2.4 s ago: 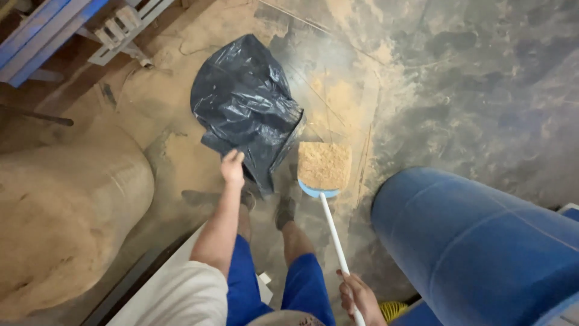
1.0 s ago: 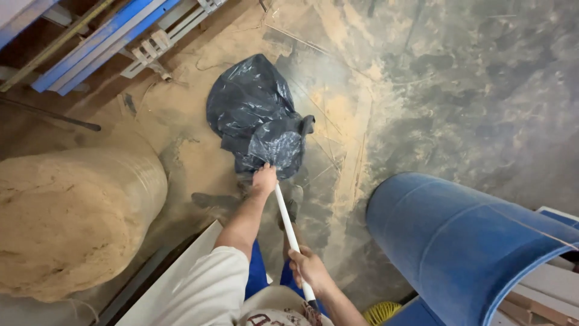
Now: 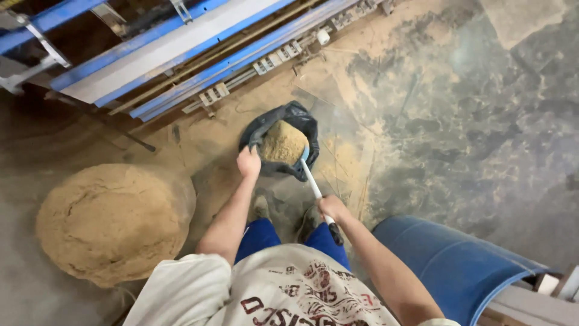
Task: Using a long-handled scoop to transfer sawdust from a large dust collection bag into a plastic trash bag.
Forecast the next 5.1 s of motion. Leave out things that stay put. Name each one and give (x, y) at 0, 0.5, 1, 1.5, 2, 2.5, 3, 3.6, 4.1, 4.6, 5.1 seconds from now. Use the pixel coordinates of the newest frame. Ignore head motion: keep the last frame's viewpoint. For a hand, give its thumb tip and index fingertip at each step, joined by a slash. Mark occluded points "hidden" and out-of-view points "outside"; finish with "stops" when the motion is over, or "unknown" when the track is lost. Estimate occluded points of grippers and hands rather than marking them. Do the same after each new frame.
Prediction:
blue scoop with long white handle: (303, 163) (291, 133) (301, 138) (288, 114) (291, 108) (291, 118) (289, 122) (287, 148) (280, 145) (283, 144) (320, 141)
black plastic trash bag: (279, 140) (259, 145) (268, 146) (280, 138) (281, 134) (282, 142) (278, 142) (274, 150) (274, 156) (280, 156) (278, 160)
left hand: (252, 145)/(252, 150) (221, 165)/(226, 170) (230, 179)/(228, 181) (267, 174)/(254, 182) (258, 168)/(260, 180) (258, 169)/(260, 178) (256, 158)/(258, 171) (253, 168)/(252, 173) (255, 174)/(254, 179) stops
right hand: (318, 208)/(319, 212) (334, 177)/(333, 168) (355, 185)/(349, 172) (324, 157)/(326, 160) (325, 162)/(325, 155) (328, 167)/(328, 161) (339, 176)/(336, 170) (360, 202)/(353, 187) (349, 208)/(345, 192) (345, 205)/(341, 190) (381, 211)/(376, 202)

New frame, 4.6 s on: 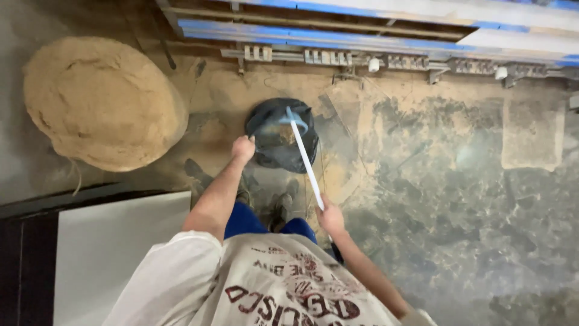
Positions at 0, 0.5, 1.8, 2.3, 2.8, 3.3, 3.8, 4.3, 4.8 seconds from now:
blue scoop with long white handle: (293, 124) (328, 136) (122, 134) (112, 157) (121, 119) (152, 136) (111, 109) (109, 110) (98, 111)
left hand: (251, 135)/(248, 141) (249, 134)/(246, 141) (161, 128)/(159, 120) (73, 120)/(81, 135) (47, 101)/(58, 101) (39, 92)/(37, 94) (45, 97)/(48, 97) (46, 102)/(48, 101) (44, 99)/(48, 102)
right hand: (315, 206)/(318, 193) (346, 224)/(345, 215) (160, 154)/(157, 125) (112, 138)/(118, 146) (101, 119)/(121, 126) (139, 135)/(145, 141) (100, 107)/(113, 114) (98, 114)/(108, 119) (86, 111)/(93, 114)

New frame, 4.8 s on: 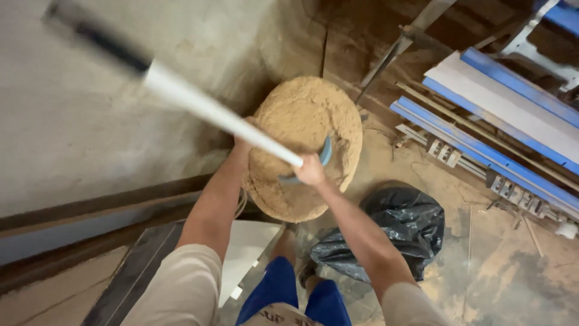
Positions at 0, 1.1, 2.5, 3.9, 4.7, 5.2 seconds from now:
blue scoop with long white handle: (301, 164) (315, 161) (351, 225) outside (370, 292) (401, 309)
black plastic trash bag: (391, 231) (391, 231) (391, 231) (381, 223) (381, 217) (389, 220)
large tan dust collection bag: (302, 148) (300, 149) (358, 194) stops
left hand: (261, 125)/(259, 126) (285, 152)/(283, 155) (379, 245)/(376, 242) (337, 267)/(338, 261) (343, 237)/(341, 234) (376, 237)/(380, 231)
right hand: (292, 159)/(295, 163) (286, 169)/(289, 169) outside outside outside outside

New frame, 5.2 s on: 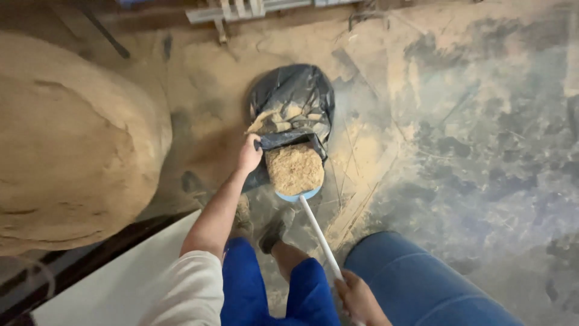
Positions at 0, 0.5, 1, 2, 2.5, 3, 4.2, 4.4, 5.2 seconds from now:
blue scoop with long white handle: (302, 199) (337, 163) (366, 120) (345, 90) (340, 92) (331, 86) (387, 109) (400, 123) (383, 105)
black plastic trash bag: (289, 118) (296, 122) (318, 119) (319, 105) (319, 112) (311, 108) (290, 117) (290, 114) (288, 122)
left hand: (259, 149)/(257, 140) (310, 93)/(300, 97) (315, 39)/(307, 52) (294, 87)/(287, 95) (291, 85)/(284, 92) (286, 78)/(278, 87) (265, 135)/(251, 134) (259, 134)/(254, 138) (256, 151)/(243, 151)
right hand: (336, 282)/(336, 290) (361, 241)/(360, 231) (379, 220)/(381, 205) (374, 209)/(371, 207) (369, 216)/(369, 206) (361, 210)/(360, 203) (441, 260)/(431, 261) (463, 271)/(443, 269) (492, 246)/(470, 251)

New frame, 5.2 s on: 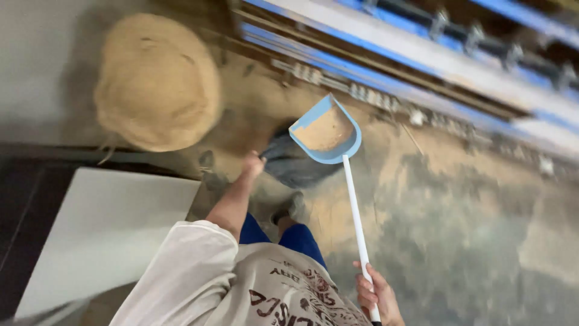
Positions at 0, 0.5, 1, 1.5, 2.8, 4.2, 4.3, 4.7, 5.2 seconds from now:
blue scoop with long white handle: (346, 158) (218, 117) (137, 90) (104, 87) (153, 47) (152, 58) (144, 54) (140, 53) (148, 61)
large tan dust collection bag: (157, 83) (157, 83) (157, 83) (154, 89) (172, 69) (179, 77) (177, 74) (161, 65) (174, 74)
left hand: (266, 157)/(258, 153) (273, 126)/(264, 132) (158, 101)/(150, 89) (131, 135)/(141, 149) (161, 109)/(162, 111) (168, 121)/(170, 130) (165, 117)/(169, 125) (134, 100)/(140, 108) (149, 110)/(153, 116)
right hand: (367, 266)/(354, 263) (286, 154)/(274, 162) (122, 62)/(137, 80) (73, 71)/(90, 77) (143, 47)/(146, 51) (139, 68)/(143, 68) (131, 62)/(139, 64) (130, 60)/(130, 61) (141, 62)/(139, 62)

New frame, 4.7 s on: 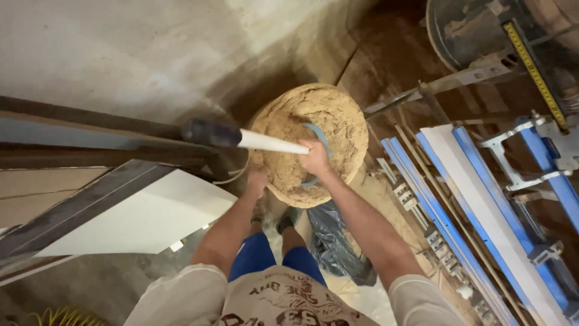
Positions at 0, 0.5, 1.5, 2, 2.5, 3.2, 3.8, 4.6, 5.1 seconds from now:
blue scoop with long white handle: (312, 152) (308, 152) (336, 166) (340, 168) (336, 177) (340, 186) (367, 279) (357, 283) (346, 272)
left hand: (269, 165)/(264, 166) (269, 167)/(264, 167) (288, 169)/(284, 169) (281, 173)/(278, 176) (278, 176)/(271, 180) (267, 190)/(265, 185) (275, 207)/(266, 199) (308, 256)/(302, 252) (336, 223)/(336, 219)
right hand: (299, 151)/(299, 153) (302, 149)/(300, 147) (393, 156)/(395, 164) (437, 163)/(431, 180) (402, 201)/(388, 195) (382, 249)/(393, 248) outside (324, 319)/(325, 320) (310, 314)/(310, 314)

